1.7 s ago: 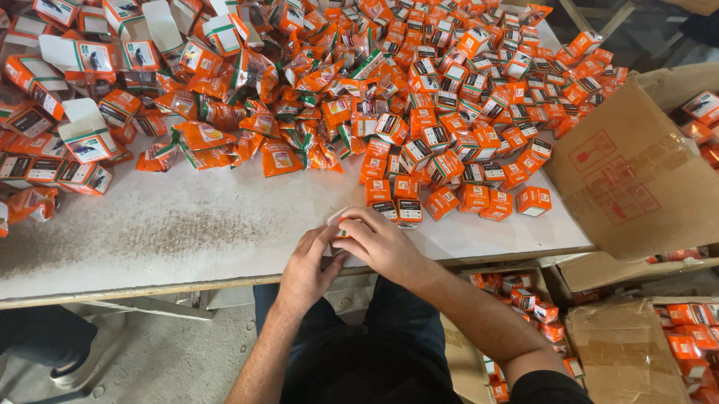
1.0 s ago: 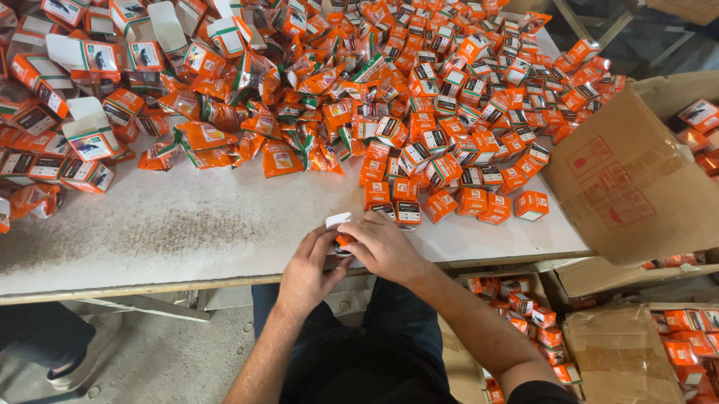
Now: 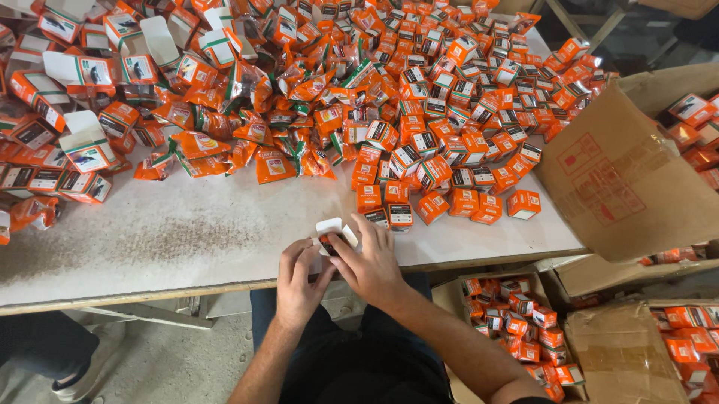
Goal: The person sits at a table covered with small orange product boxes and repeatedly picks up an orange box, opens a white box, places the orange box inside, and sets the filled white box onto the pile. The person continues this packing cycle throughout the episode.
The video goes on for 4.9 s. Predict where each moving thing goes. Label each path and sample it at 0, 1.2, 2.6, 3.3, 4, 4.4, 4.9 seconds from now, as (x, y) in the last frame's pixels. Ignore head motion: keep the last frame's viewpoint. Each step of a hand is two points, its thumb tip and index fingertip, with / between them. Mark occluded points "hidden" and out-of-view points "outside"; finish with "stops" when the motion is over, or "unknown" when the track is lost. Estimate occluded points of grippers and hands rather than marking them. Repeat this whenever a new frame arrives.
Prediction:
small orange carton with white flaps: (333, 239) (338, 248) (413, 192) (424, 151) (409, 177) stops
bunch of closed orange boxes: (442, 182) (442, 182) (457, 182) (455, 137) (447, 144) stops
small orange carton with white flaps: hidden hidden hidden hidden hidden (186, 45) (324, 219)
orange plastic packet: hidden hidden hidden hidden hidden (340, 160) (377, 234)
left hand: (333, 266)/(314, 245) (332, 266)/(324, 244) (427, 207)/(405, 154) (443, 163)/(410, 110) (238, 75)/(227, 32) (226, 68)/(196, 21) (324, 256)/(333, 226)
right hand: (333, 261)/(333, 233) (347, 260)/(337, 239) (443, 220)/(488, 175) (440, 173)/(465, 129) (336, 164)/(339, 133) (328, 170)/(332, 158) (371, 227)/(360, 216)

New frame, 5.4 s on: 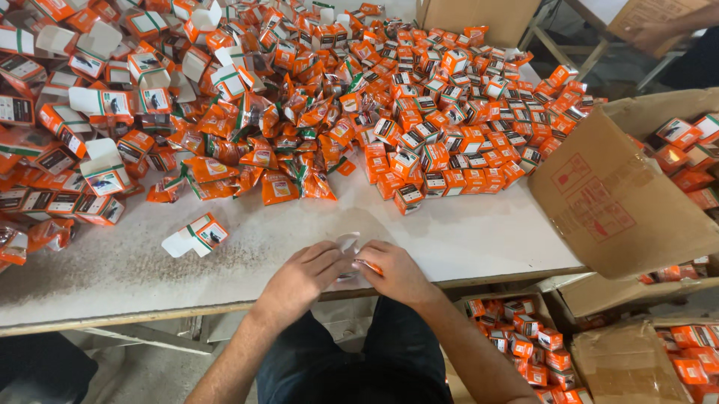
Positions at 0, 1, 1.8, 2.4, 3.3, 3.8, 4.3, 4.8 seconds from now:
small orange carton with white flaps: (346, 256) (348, 259) (346, 259) (346, 253) (355, 258) (352, 263) (365, 232) (389, 203)
orange plastic packet: (372, 267) (371, 261) (349, 263) hidden hidden hidden hidden hidden
small orange carton with white flaps: (202, 235) (202, 235) (202, 235) (202, 235) (202, 235) (202, 235) (202, 235) (217, 236)
left hand: (328, 287)/(343, 264) (352, 283)/(346, 244) (353, 281)/(343, 251) (344, 283)/(343, 259) (349, 279)/(346, 263) (351, 281)/(339, 261) (328, 278)/(325, 259) (225, 248)/(215, 218)
right hand: (357, 267)/(355, 256) (375, 271)/(380, 248) (356, 257)/(352, 246) (351, 269)/(346, 252) (364, 263)/(358, 234) (358, 273)/(349, 256) (368, 248)/(359, 225) (305, 213)/(296, 186)

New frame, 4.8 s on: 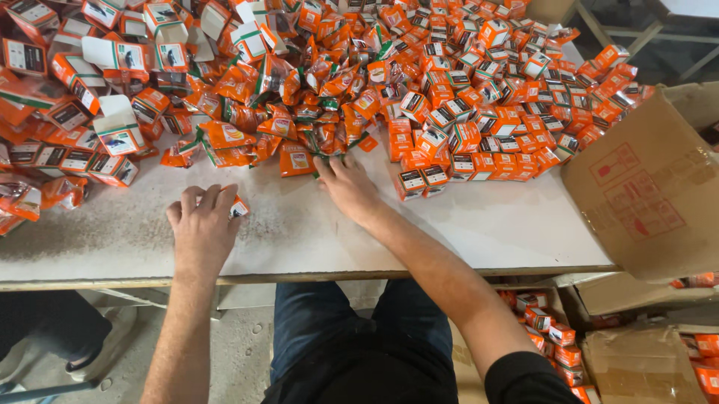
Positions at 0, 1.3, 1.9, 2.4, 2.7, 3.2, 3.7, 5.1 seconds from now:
small orange carton with white flaps: (231, 205) (358, 250) (369, 238) (360, 234) (364, 228) (364, 236) (370, 233) (371, 243)
orange plastic packet: (331, 157) (384, 239) (390, 235) (378, 234) (367, 238) (367, 242) (371, 237) hidden
left hand: (238, 218)/(229, 187) (330, 268)/(345, 248) (367, 259)/(364, 230) (365, 263)/(359, 218) (368, 261)/(361, 224) (371, 263)/(358, 228) (370, 261)/(366, 241) (366, 264)/(351, 240)
right hand: (320, 188)/(313, 159) (371, 239)/(372, 228) (373, 237)/(386, 214) (367, 254)/(379, 225) (373, 250)/(366, 233) (371, 244)/(365, 232) (377, 250)/(380, 225) (371, 253)/(368, 235)

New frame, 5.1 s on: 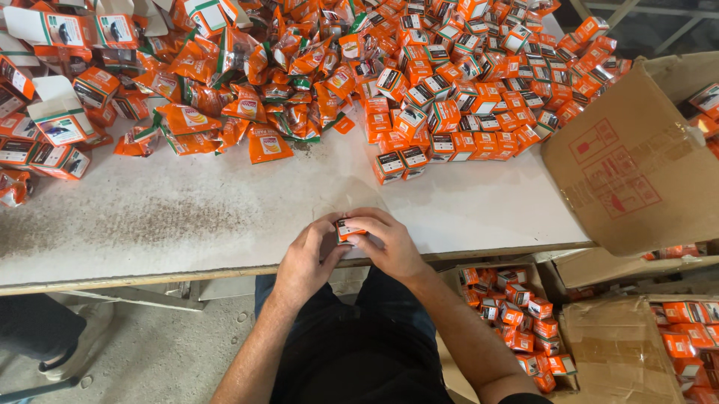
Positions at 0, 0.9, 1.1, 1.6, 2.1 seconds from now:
small orange carton with white flaps: (351, 229) (371, 149) stops
small orange carton with white flaps: (207, 15) (206, 8) (213, 7) (234, 44) (295, 219)
orange plastic packet: hidden hidden (304, 106) (323, 191) (346, 235)
left hand: (347, 250)/(330, 227) outside outside (258, 61)/(230, 48) (316, 237)/(293, 214)
right hand: (351, 239)/(347, 221) (310, 145)/(299, 123) (291, 141)/(282, 101) (322, 211)/(320, 179) (350, 247)/(339, 233)

